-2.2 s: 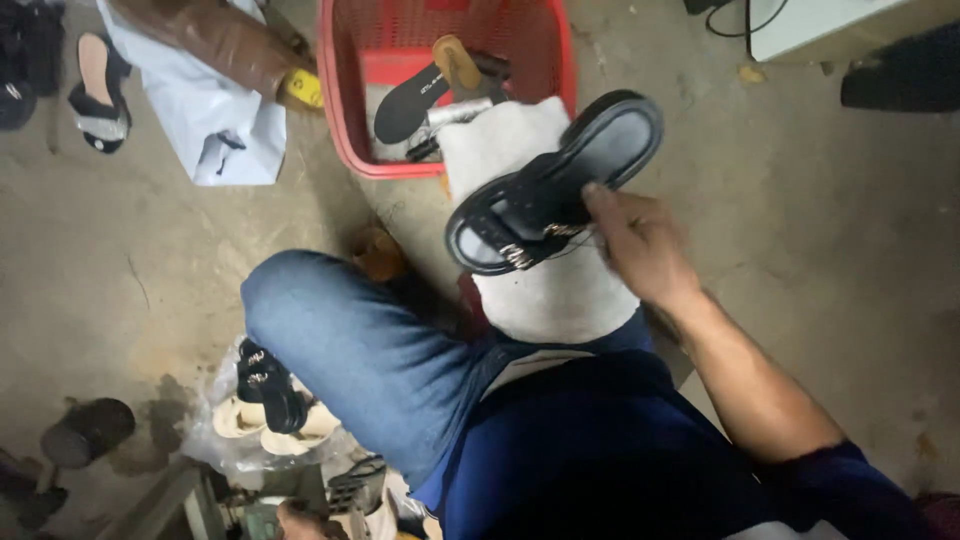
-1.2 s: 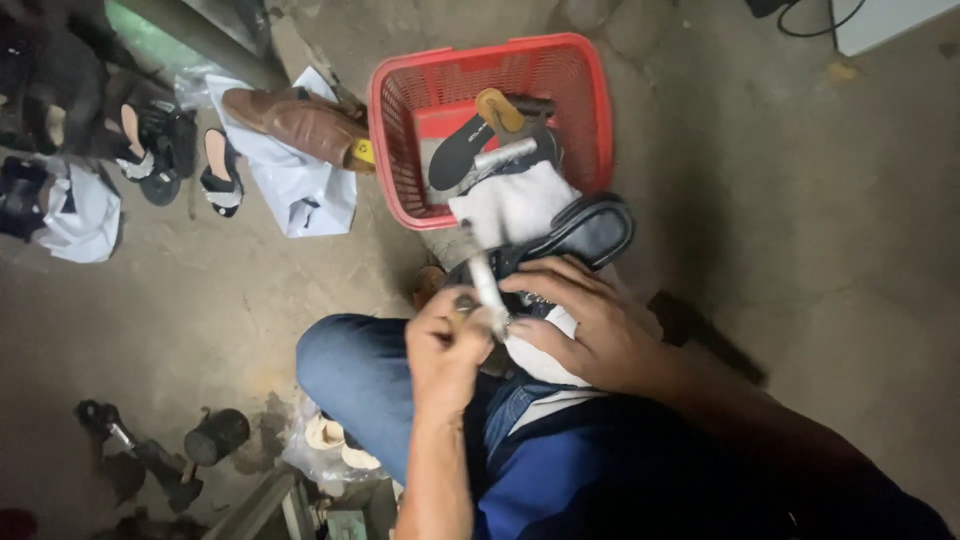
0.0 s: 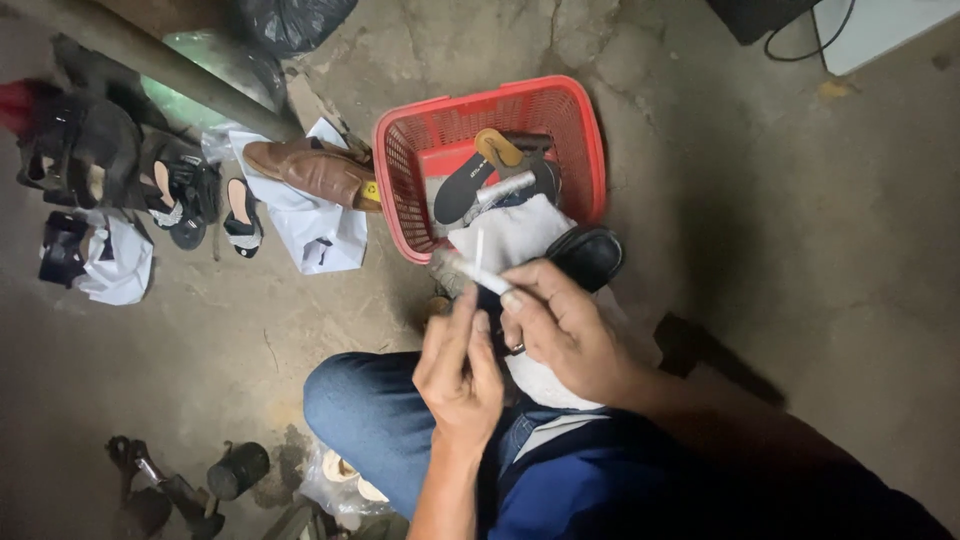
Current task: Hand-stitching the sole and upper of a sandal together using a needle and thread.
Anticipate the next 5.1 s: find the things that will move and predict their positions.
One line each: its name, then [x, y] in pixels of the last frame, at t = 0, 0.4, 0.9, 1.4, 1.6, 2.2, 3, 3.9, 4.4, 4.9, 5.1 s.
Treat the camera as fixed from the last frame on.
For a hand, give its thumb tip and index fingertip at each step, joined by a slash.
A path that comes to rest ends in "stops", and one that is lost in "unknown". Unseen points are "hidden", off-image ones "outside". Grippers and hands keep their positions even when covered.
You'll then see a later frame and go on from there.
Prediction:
black slide sandal: [552, 273] [517, 311] [506, 316] [510, 313] [510, 311] [505, 321] [534, 311] [589, 264] [559, 291] [515, 332] [512, 326]
wooden-handled stitching awl: [474, 288] [478, 312] [466, 294] [468, 286] [477, 297] [420, 336] [258, 527] [266, 500] [271, 482] [375, 403] [379, 395]
white wax stick: [480, 274] [496, 260] [489, 265] [491, 269] [498, 262] [499, 252] [269, 482] hidden hidden hidden hidden
left hand: [483, 328]/[476, 295] [468, 345]/[472, 312] [472, 327]/[465, 297] [481, 315]/[473, 284] [484, 317]/[475, 289] [436, 363]/[416, 328] [269, 519]/[270, 507] [387, 507]/[387, 512] [278, 477]/[268, 472] [405, 406]/[383, 367] [412, 399]/[393, 367]
right hand: [520, 303]/[503, 284] [537, 287]/[518, 273] [531, 285]/[517, 267] [534, 282]/[516, 267] [536, 277]/[517, 264] [546, 264]/[528, 251] [575, 318]/[552, 305] [650, 226]/[644, 221] [647, 256]/[630, 235] [593, 305]/[590, 258] [585, 306]/[583, 249]

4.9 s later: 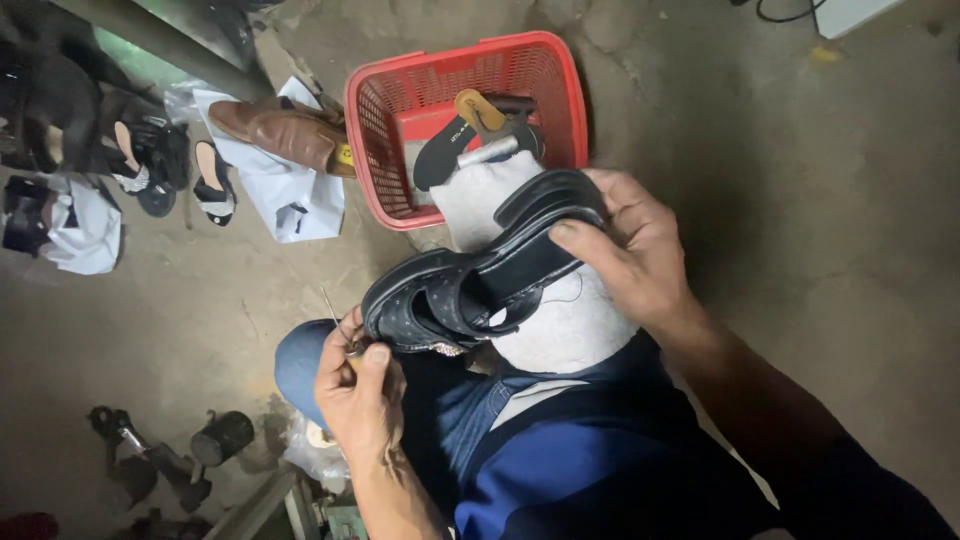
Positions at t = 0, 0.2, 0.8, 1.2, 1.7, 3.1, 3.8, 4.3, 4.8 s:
black slide sandal: [487, 270] [484, 265] [456, 271] [419, 276] [600, 206] [585, 209] [604, 219] [445, 344] [446, 332]
wooden-handled stitching awl: [350, 345] [353, 338] [343, 338] [372, 319] [408, 296] [465, 291] [450, 288] hidden hidden
left hand: [380, 348]/[359, 311] [387, 341]/[368, 311] [360, 337]/[343, 318] [334, 345]/[334, 350] [428, 301]/[418, 281] [472, 296]/[483, 262] [457, 294]/[472, 268] [407, 338]/[414, 313] [408, 312]/[416, 292]
right hand: [562, 236]/[559, 189] [554, 237]/[552, 180] [536, 247]/[520, 188] [550, 313]/[520, 207] [605, 180]/[597, 165] [608, 191]/[597, 182] [608, 248]/[604, 236] [432, 362]/[422, 332] [445, 365]/[413, 335]

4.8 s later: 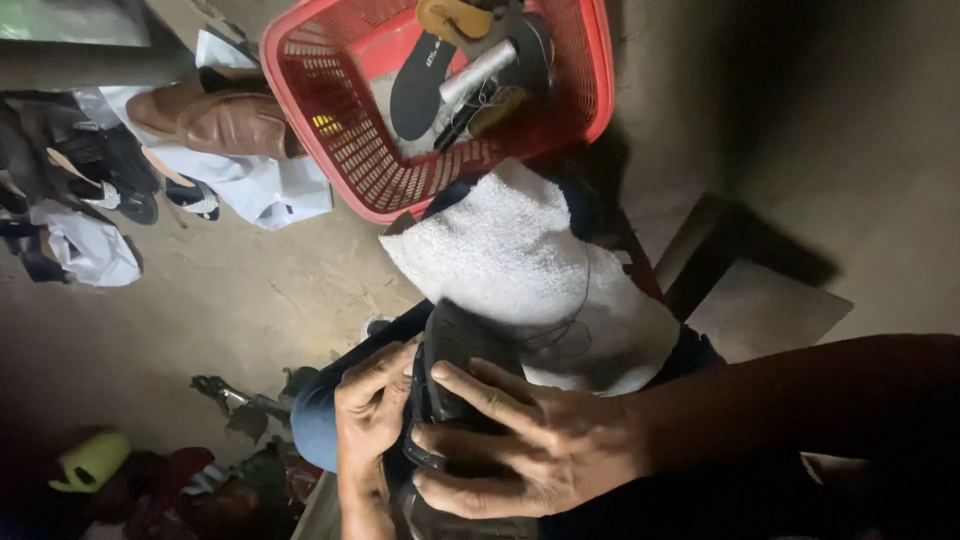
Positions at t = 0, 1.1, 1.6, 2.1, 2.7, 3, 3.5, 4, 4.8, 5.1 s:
black slide sandal: [468, 420] [476, 452] [487, 465] [494, 452] [504, 451] stops
black thread: [570, 318] [570, 318] [570, 318] [570, 318] [561, 368] [551, 356] [523, 325] [454, 429] [434, 388] [427, 379]
left hand: [417, 371]/[420, 345] [433, 359]/[431, 341] [435, 376]/[438, 356] [420, 431]/[418, 388] [387, 431]/[378, 411] [494, 472]/[423, 441] [261, 461]/[242, 432] [382, 477]/[385, 470] [271, 351]/[282, 334] [357, 416]/[361, 399]
right hand: [476, 480]/[430, 486] [461, 499]/[429, 499] [466, 502]/[447, 501] [503, 472]/[469, 493] [583, 374]/[569, 360] outside outside [507, 460]/[447, 401] [620, 512]/[604, 532] [489, 423]/[457, 417]

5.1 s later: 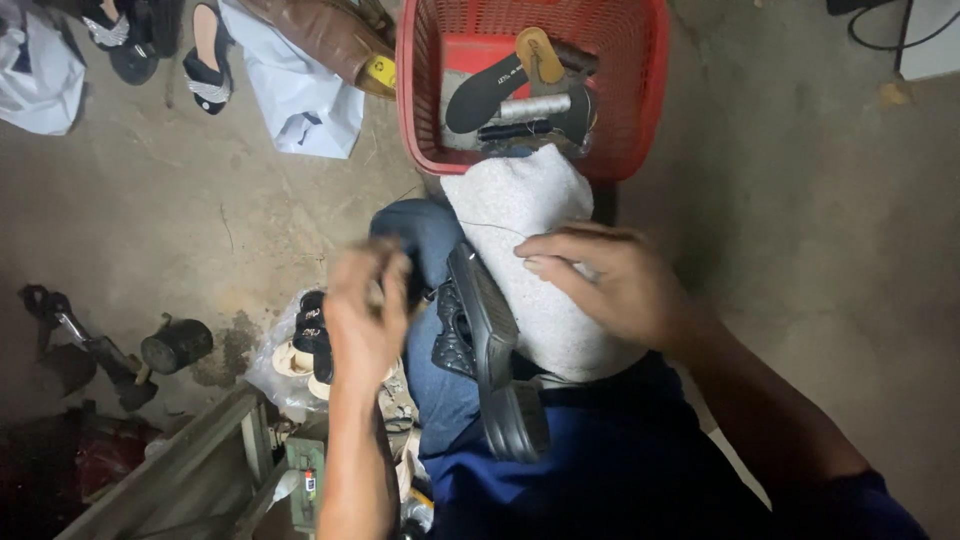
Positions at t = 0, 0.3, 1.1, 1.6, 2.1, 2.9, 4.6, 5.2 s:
black slide sandal: [489, 348] [490, 344] [499, 345] [484, 317] [484, 317] [537, 337] [469, 330] [469, 330]
wooden-handled stitching awl: [420, 297] [441, 277] [448, 302] [344, 354] [385, 348] [398, 315] [281, 442] [237, 539]
black thread: [492, 226] [475, 222] [441, 280] [426, 305] [507, 216] [502, 193] [499, 224] [385, 332]
left hand: [399, 255]/[403, 247] [442, 286]/[455, 270] [480, 302]/[445, 311] [369, 338]/[337, 350] [414, 329]/[407, 337] [432, 305]/[434, 308] [260, 423]/[268, 422] [282, 517]/[269, 511]
right hand: [536, 268]/[513, 254] [493, 270]/[480, 251] [533, 261]/[478, 275] [510, 218]/[475, 189] [634, 297]/[653, 266] [569, 389]/[573, 325] [909, 199]/[950, 201] [465, 249]/[459, 239]

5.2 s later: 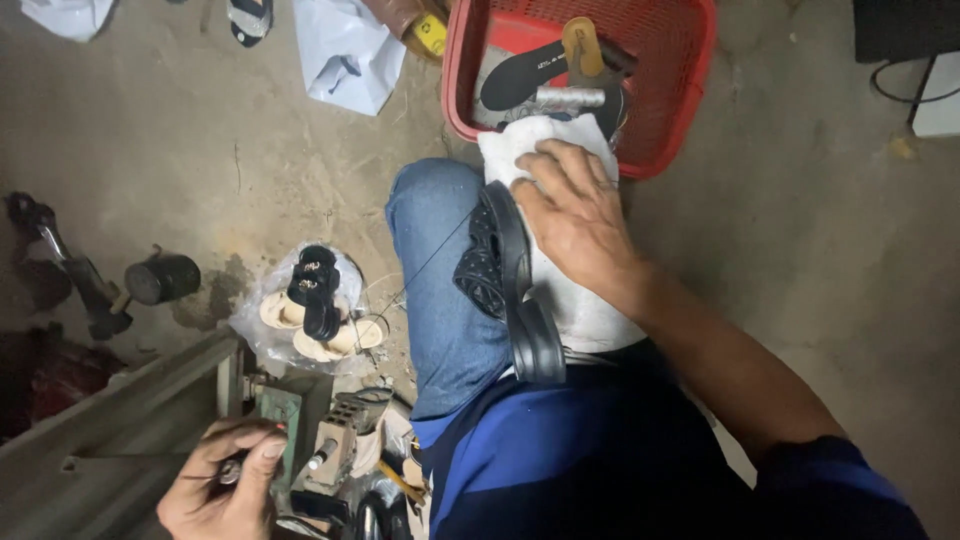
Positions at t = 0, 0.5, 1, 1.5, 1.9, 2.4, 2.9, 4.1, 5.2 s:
black slide sandal: [507, 282] [507, 282] [507, 282] [507, 282] [507, 282] [508, 277] [673, 231] [652, 228] [590, 311]
wooden-handled stitching awl: [225, 468] hidden hidden hidden [321, 388] [298, 357] [367, 263] [574, 244] hidden
black thread: [420, 270] [440, 268] [438, 276] [539, 215] [443, 247] [429, 262] [632, 234] stops
left hand: [281, 448]/[268, 440] [292, 510]/[274, 496] [350, 497]/[351, 506] [412, 452]/[402, 457] [302, 362]/[310, 372] [268, 321]/[281, 333] [384, 285]/[374, 259] [571, 259]/[589, 216] [514, 272]/[532, 244]
right hand: [520, 196]/[517, 184] [563, 199]/[564, 194] [561, 223]/[570, 220] [604, 271]/[586, 260] [689, 285]/[684, 307] [506, 286]/[495, 246] [649, 267]/[655, 226] [647, 272]/[663, 259] [579, 317]/[585, 263]

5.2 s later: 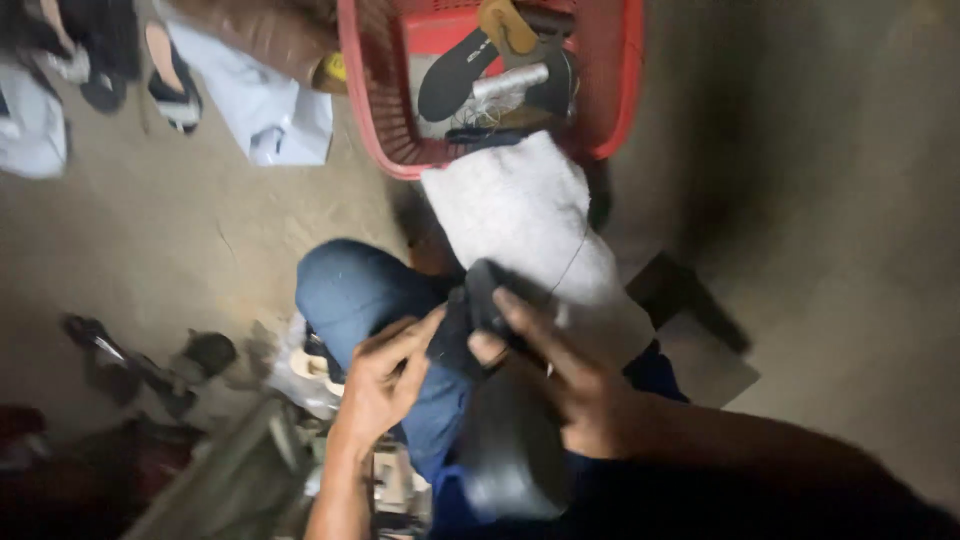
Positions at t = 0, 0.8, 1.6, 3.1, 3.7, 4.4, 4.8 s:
black slide sandal: [502, 390] [481, 331] [464, 387] [451, 359] [474, 364] [458, 370] [488, 367]
wooden-handled stitching awl: hidden hidden hidden [411, 308] [420, 325] [339, 385] [359, 353]
black thread: [570, 262] [570, 262] [570, 262] [476, 280] [442, 302] [416, 319] [434, 311]
left hand: [434, 347]/[446, 313] [465, 314]/[462, 308] [451, 351]/[449, 319] [428, 316]/[426, 304] [449, 328]/[414, 326] [374, 374]/[344, 381] [387, 350]/[365, 351]
right hand: [503, 385]/[482, 347] [479, 367]/[453, 323] [543, 383]/[529, 344] [474, 286]/[458, 273] [496, 293]/[457, 304] [476, 302]/[428, 294] [559, 364]/[526, 343]

